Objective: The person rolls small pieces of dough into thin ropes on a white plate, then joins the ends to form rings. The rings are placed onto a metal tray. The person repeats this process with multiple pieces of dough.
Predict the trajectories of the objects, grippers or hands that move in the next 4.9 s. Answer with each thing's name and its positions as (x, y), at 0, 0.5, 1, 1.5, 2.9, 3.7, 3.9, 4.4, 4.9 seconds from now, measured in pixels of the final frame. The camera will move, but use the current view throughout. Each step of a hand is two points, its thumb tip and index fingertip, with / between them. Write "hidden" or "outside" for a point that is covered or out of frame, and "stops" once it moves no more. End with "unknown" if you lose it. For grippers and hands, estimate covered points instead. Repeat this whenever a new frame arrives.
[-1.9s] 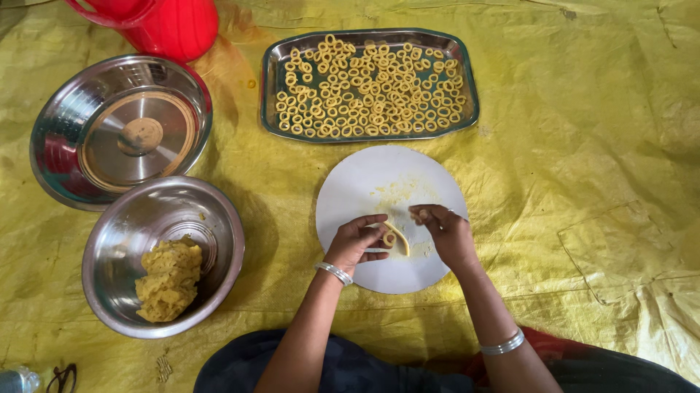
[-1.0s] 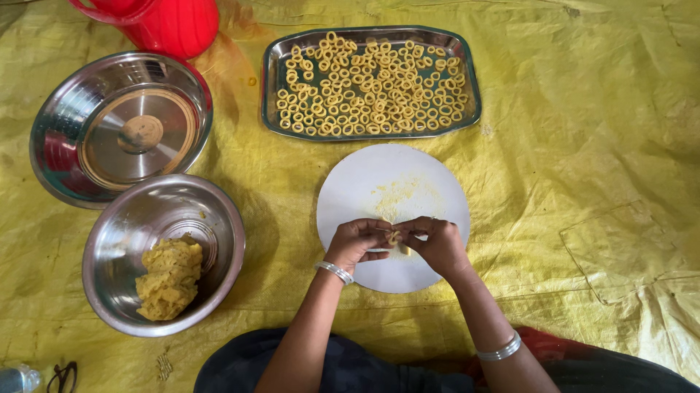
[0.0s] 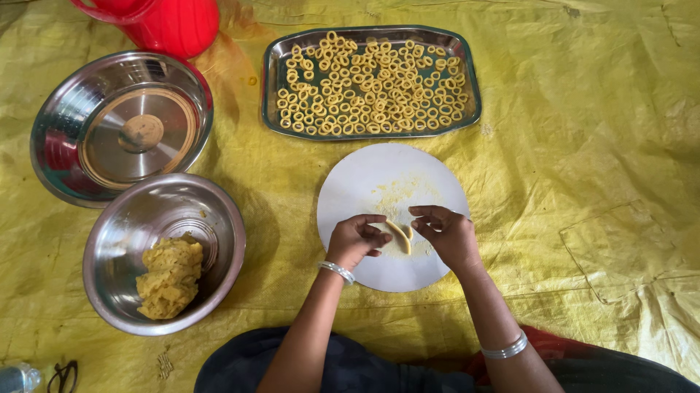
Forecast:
small dough piece: (420, 224) (420, 222) (425, 213) (431, 207) (437, 199) stops
left hand: (389, 236)/(386, 221) (380, 223)/(385, 226) (374, 159)/(371, 136) (408, 233)/(400, 228) (435, 247)/(435, 204) (426, 216)/(409, 173) (423, 200)/(408, 159) (414, 222)/(397, 182) (402, 257)/(380, 217)
right hand: (414, 224)/(415, 212) (417, 223)/(417, 211) (425, 213)/(425, 202) (432, 206)/(433, 197) (441, 199)/(440, 188) (439, 199)/(438, 189) (439, 198)/(437, 190) (433, 201)/(432, 193) (433, 203)/(431, 194)

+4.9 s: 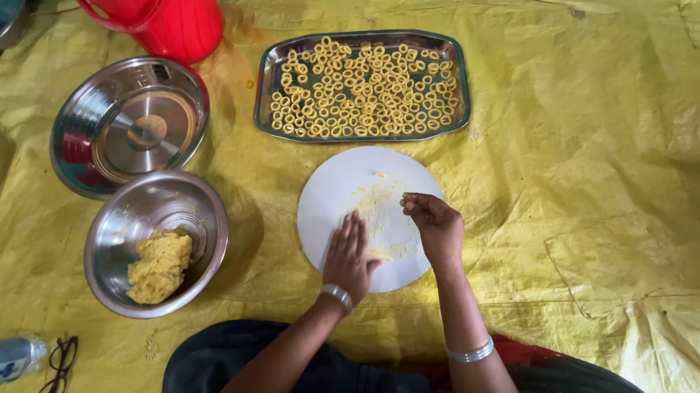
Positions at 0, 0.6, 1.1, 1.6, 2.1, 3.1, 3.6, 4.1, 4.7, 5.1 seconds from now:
thin dough rope: hidden (387, 230) (384, 229) (381, 227) (382, 217) (358, 224) (362, 225) (352, 227) (360, 231) (357, 226)
left hand: (381, 260)/(362, 221) (394, 209)/(371, 173) (382, 288)/(360, 241) (379, 204)/(359, 168) (387, 233)/(370, 194) (404, 269)/(384, 223) (392, 263)/(374, 221) (327, 219)/(330, 202) (319, 214)/(320, 198) (322, 216)/(321, 201)
right hand: (409, 207)/(407, 198) (409, 204)/(408, 195) (410, 203)/(408, 195) (409, 205)/(407, 197) (410, 205)/(409, 197) (405, 205)/(404, 195) (403, 207)/(402, 197) (348, 257)/(369, 219) (353, 264)/(377, 228) (351, 264)/(384, 227)

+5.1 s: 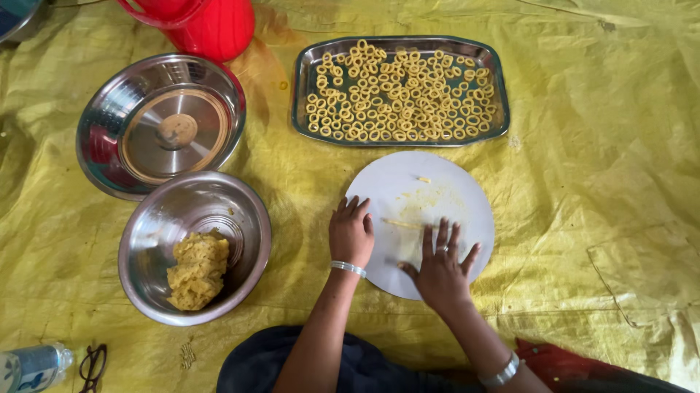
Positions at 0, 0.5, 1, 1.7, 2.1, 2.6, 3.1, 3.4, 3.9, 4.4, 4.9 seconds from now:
thin dough rope: (409, 226) (404, 233) (404, 238) (404, 224) (407, 229) (410, 240) (410, 254) (409, 252) (410, 254) (405, 255) (404, 155)
short dough strip: hidden hidden hidden hidden hidden hidden (417, 238) (415, 245) (415, 246) (432, 230) (427, 242)
left hand: (368, 216)/(367, 201) (369, 215)/(368, 199) (412, 240)/(421, 258) (406, 228)/(404, 217) (404, 231)/(406, 225) (405, 236)/(406, 239) (404, 241)/(408, 255) (401, 238)/(408, 256) (404, 242)/(407, 256) (406, 248)/(407, 256) (404, 157)/(403, 176)
right hand: (398, 265)/(430, 227) (396, 267)/(415, 222) (428, 248)/(427, 245) (423, 237)/(416, 235) (419, 238)/(418, 230) (412, 239)/(410, 231) (416, 240)/(407, 232) (415, 247)/(408, 240) (417, 247)/(409, 240) (435, 230)/(427, 232) (432, 246)/(426, 244)

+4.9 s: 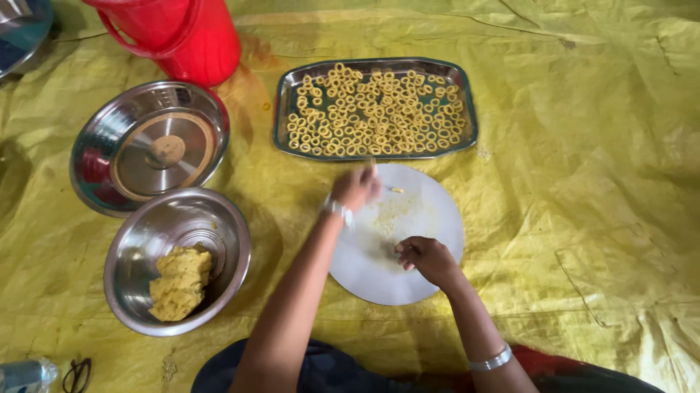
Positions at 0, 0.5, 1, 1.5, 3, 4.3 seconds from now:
short dough strip: (399, 249) (400, 239) (390, 234) (387, 238) (386, 241) hidden
left hand: (375, 167)/(375, 185) (370, 208)/(369, 214) (379, 244)/(385, 241) (381, 239)/(383, 230) (388, 249)/(383, 238) (132, 263)/(114, 265)
right hand: (404, 252)/(399, 251) (407, 240)/(397, 234) (393, 241)/(392, 230) (395, 242)/(397, 233) (395, 239)/(385, 240) (375, 202)/(367, 200)

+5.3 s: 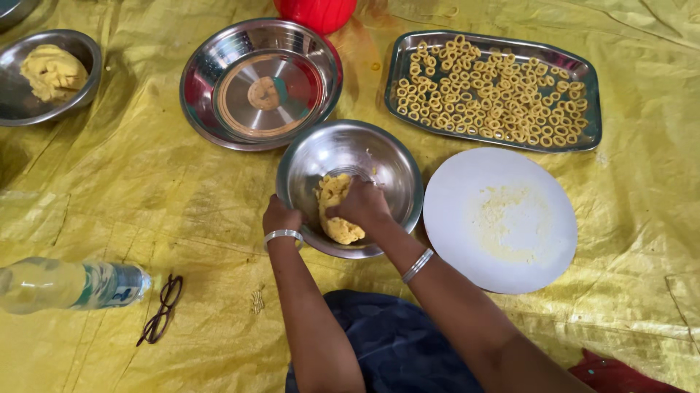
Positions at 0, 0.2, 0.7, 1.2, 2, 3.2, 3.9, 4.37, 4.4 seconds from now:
steel bowl with dough: (349, 189) (350, 189) (354, 190) (356, 187) (353, 188) (325, 180) stops
large yellow dough mass: (339, 210) (344, 208) (347, 207) (338, 209) (333, 189) stops
fist-sized yellow dough lump: hidden hidden hidden hidden (363, 171) (486, 204) (508, 220) (490, 210) (491, 204)
left hand: (304, 218)/(283, 202) (305, 220)/(285, 207) (296, 206)/(274, 183) (293, 198)/(280, 186) (294, 204)/(280, 199) (448, 247)/(447, 186) (445, 224)/(454, 184) (451, 240)/(442, 174) (451, 238)/(442, 173)
right hand: (327, 215)/(358, 179) (346, 199)/(361, 182) (373, 185)/(351, 165) (359, 216)/(327, 182) (373, 184)/(361, 154) (472, 219)/(481, 200) (502, 260)/(501, 220) (464, 209)/(476, 199) (462, 203)/(476, 195)

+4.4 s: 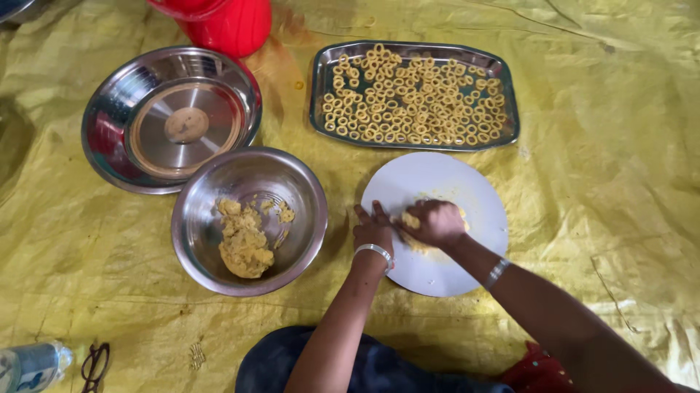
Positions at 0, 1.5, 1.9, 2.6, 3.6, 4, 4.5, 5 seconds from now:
fist-sized yellow dough lump: (422, 222) (433, 228) (440, 262) (424, 221) (453, 213) (420, 190) (439, 241) (395, 197)
left hand: (390, 260)/(373, 197) (375, 249)/(349, 193) (385, 254)/(357, 198) (380, 252)/(358, 196) (375, 248)/(352, 193) (382, 258)/(357, 199) (380, 252)/(359, 200) (367, 236)/(364, 202)
right hand: (395, 224)/(408, 214) (428, 268)/(434, 228) (439, 281)/(425, 252) (435, 249)/(425, 212) (451, 216)/(455, 189) (398, 192)/(409, 187) (443, 291)/(428, 244) (367, 171)/(384, 131)

